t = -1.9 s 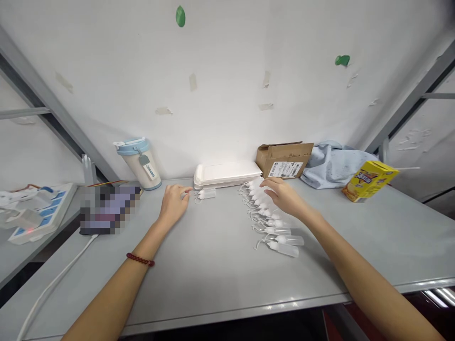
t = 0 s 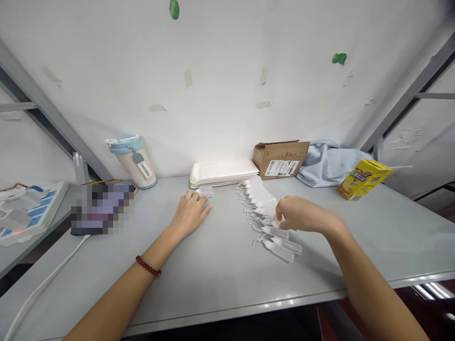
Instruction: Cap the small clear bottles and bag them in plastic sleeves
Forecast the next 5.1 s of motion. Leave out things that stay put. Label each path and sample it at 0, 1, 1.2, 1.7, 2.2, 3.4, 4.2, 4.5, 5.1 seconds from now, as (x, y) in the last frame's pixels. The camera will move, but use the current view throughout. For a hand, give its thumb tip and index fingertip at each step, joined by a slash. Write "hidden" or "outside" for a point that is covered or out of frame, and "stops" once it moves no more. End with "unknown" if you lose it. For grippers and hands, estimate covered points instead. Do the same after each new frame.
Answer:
small clear bottle with white tethered cap: (280, 224) (260, 209) (243, 208) (241, 217) (234, 223) (236, 216) (236, 216) (236, 216) (238, 220)
left hand: (211, 206)/(208, 201) (272, 273)/(274, 261) (271, 270)/(270, 252) (244, 234)/(243, 250) (219, 201)/(219, 216) (226, 212)/(223, 222) (226, 211)/(224, 221) (226, 212)/(222, 221) (232, 215)/(228, 226)
right hand: (285, 225)/(282, 224) (259, 211)/(258, 212) (244, 206)/(245, 211) (242, 209)/(241, 220) (234, 220)/(232, 230) (241, 214)/(235, 224) (240, 215)/(235, 224) (241, 215)/(236, 224) (240, 218)/(238, 221)

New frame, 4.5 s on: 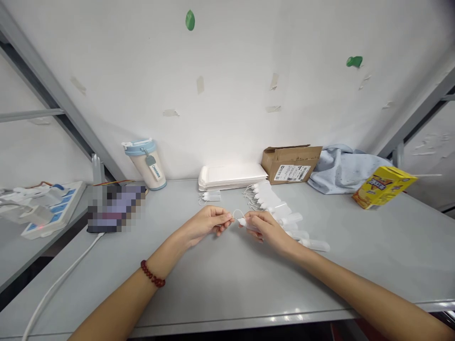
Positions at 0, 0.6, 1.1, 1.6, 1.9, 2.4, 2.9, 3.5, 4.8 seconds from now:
small clear bottle with white tethered cap: (247, 223) (250, 226) (249, 224) (248, 222) (249, 225) (213, 203) stops
left hand: (235, 216)/(231, 226) (240, 220)/(236, 231) (238, 217)/(235, 226) (237, 212)/(238, 225) (240, 220)/(237, 230) (204, 203)/(199, 211) (207, 204)/(204, 203) (208, 205)/(208, 201) (206, 202)/(206, 199)
right hand: (250, 220)/(245, 230) (249, 223)/(247, 226) (249, 220)/(245, 215) (248, 217)/(246, 211) (247, 219)/(244, 213) (270, 196)/(267, 196) (289, 203)/(279, 201) (290, 213)/(281, 210) (292, 223)/(285, 223)

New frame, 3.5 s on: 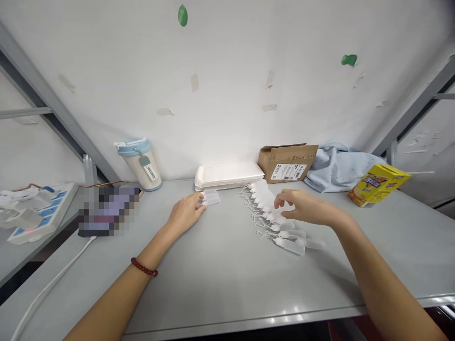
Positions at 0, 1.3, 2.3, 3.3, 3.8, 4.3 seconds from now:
small clear bottle with white tethered cap: (312, 243) (312, 243) (319, 248) (241, 202) stops
left hand: (205, 206)/(204, 201) (203, 202)/(203, 199) (217, 208)/(216, 208) (226, 207)/(228, 212) (227, 207)/(226, 221) (227, 207)/(232, 214)
right hand: (287, 212)/(278, 210) (289, 222)/(282, 222) (324, 252)/(319, 252) (251, 200)/(245, 199) stops

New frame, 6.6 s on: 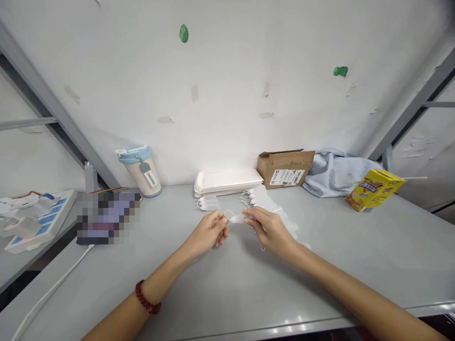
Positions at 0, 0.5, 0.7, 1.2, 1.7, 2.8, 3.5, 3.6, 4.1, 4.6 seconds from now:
small clear bottle with white tethered cap: (240, 219) (239, 221) (238, 221) (238, 221) (229, 219) (211, 214) stops
small clear bottle with white tethered cap: (293, 259) (293, 259) (293, 259) (293, 259) (293, 259) (293, 259) (290, 259) (289, 260) (288, 262) (256, 227)
left hand: (230, 217)/(227, 226) (230, 217)/(224, 229) (230, 217)/(224, 229) (230, 221)/(226, 229) (216, 218)/(212, 224) (192, 214)/(195, 218) (208, 214)/(210, 210) (209, 214)/(210, 209) (208, 214)/(210, 208) (229, 216)/(233, 213)
right hand: (248, 218)/(241, 216) (246, 218)/(241, 217) (246, 219)/(241, 218) (246, 218)/(242, 219) (247, 221)/(244, 219) (287, 248)/(298, 253) (296, 253)/(301, 258) (297, 254)/(301, 259) (294, 258)/(294, 265) (253, 231)/(251, 231)

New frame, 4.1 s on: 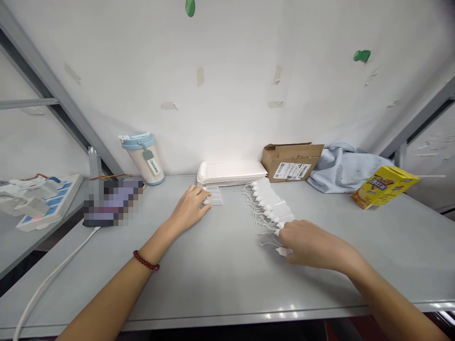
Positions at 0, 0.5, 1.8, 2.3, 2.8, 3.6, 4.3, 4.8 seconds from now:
small clear bottle with white tethered cap: (288, 253) (258, 218) (251, 225) (252, 226) (252, 226) (251, 225) (249, 228) (246, 234)
left hand: (210, 204)/(212, 197) (231, 205)/(235, 203) (237, 214)/(240, 220) (237, 215)/(240, 220) (237, 216)/(240, 221) (239, 219)/(241, 225) (239, 229)/(241, 227) (237, 230)/(237, 237)
right hand: (294, 250)/(294, 256) (255, 221)/(253, 221) (248, 226)/(252, 236) (247, 225)/(252, 237) (248, 226)/(252, 237) (246, 225)/(254, 235) (245, 228)/(252, 238) (243, 234)/(248, 242)

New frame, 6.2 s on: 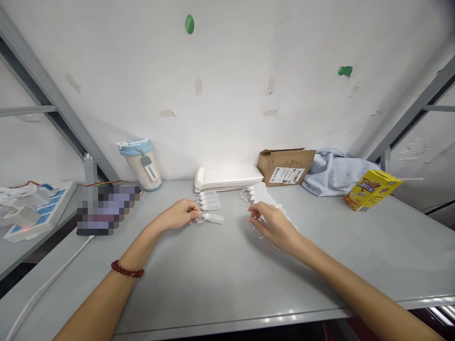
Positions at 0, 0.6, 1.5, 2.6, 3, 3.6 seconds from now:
small clear bottle with white tethered cap: hidden hidden (281, 223) (281, 223) (281, 223) (263, 217)
left hand: (204, 214)/(197, 222) (202, 212)/(192, 218) (209, 213)/(211, 211) (207, 215)/(206, 213) (204, 215)/(204, 212) (240, 230)/(240, 226)
right hand: (251, 219)/(249, 214) (261, 207)/(261, 211) (284, 217)/(271, 214) (283, 218)/(274, 217) (282, 219)/(273, 216) (265, 220)/(259, 215)

